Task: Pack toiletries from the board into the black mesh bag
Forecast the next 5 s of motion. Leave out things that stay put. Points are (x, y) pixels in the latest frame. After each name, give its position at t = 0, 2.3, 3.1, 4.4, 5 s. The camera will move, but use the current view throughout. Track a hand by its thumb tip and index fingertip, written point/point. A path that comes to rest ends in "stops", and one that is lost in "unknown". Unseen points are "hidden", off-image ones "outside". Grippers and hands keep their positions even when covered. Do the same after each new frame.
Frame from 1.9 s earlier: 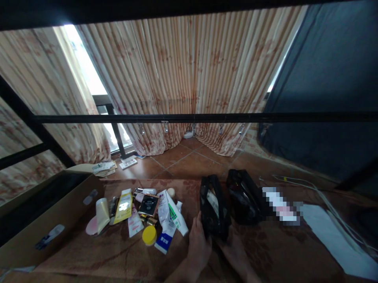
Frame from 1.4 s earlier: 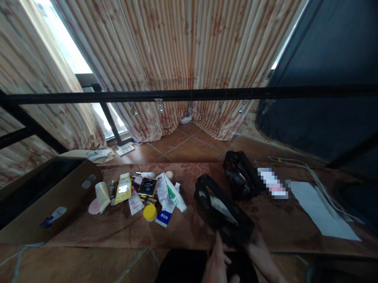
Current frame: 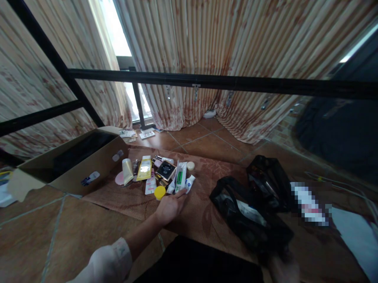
filled black mesh bag: (249, 218) (245, 217) (243, 217) (240, 214) (241, 220)
blue and white tube: (185, 188) (169, 194) stops
left hand: (182, 202)/(187, 198) (224, 216)/(222, 193) (223, 209)/(220, 193) (218, 198)/(216, 182) (253, 210)/(260, 211)

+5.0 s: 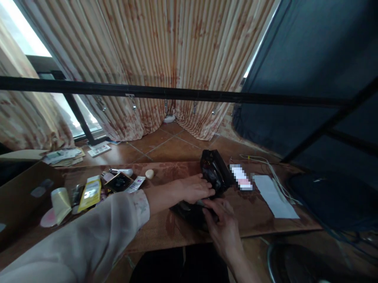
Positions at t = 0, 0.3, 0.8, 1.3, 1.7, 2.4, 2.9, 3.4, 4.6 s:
filled black mesh bag: (194, 212) (193, 212) (193, 215) (198, 215) (202, 214) (198, 211) (199, 212) (200, 214) (201, 211)
left hand: (203, 200)/(208, 198) (206, 193)/(208, 193) (203, 202)/(206, 206) (203, 204)/(206, 207) (203, 201)/(206, 202) (192, 196)/(196, 195) (191, 203)/(197, 193) (189, 199)/(196, 196) (182, 191)/(190, 185)
right hand: (207, 210)/(202, 203) (208, 209)/(202, 202) (210, 208)/(206, 202) (211, 206)/(210, 200) (216, 207)/(214, 204) (211, 205)/(210, 204) (210, 206)/(211, 207) (209, 207)/(210, 207) (213, 210)/(216, 200)

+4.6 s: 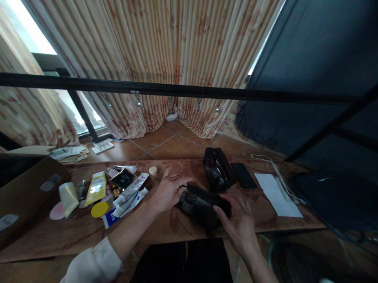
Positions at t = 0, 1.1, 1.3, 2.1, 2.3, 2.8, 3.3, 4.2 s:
filled black mesh bag: (204, 207) (200, 205) (200, 195) (199, 173) stops
left hand: (185, 187)/(194, 182) (179, 186)/(183, 178) (168, 199)/(171, 188) (167, 211)/(173, 207) (168, 211)/(173, 206) (184, 205)/(180, 188) (204, 188)/(194, 172) (201, 191)/(191, 172)
right hand: (216, 206)/(219, 197) (199, 189)/(200, 195) (202, 176)/(203, 181) (201, 159)/(203, 161) (204, 157)/(206, 160) (211, 210)/(209, 212) (210, 213)/(206, 214) (209, 212)/(205, 211)

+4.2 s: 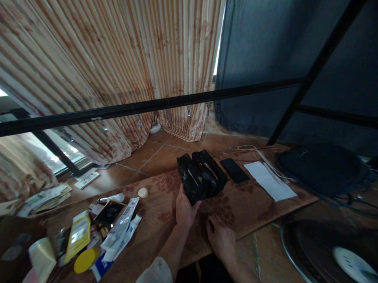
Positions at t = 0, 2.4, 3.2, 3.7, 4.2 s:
left hand: (198, 201)/(183, 184) outside unknown

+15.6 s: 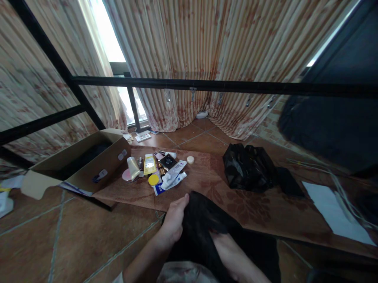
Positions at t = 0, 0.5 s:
empty black mesh bag: (207, 226) (211, 219)
right hand: (201, 221)/(197, 215) (235, 227)/(233, 204)

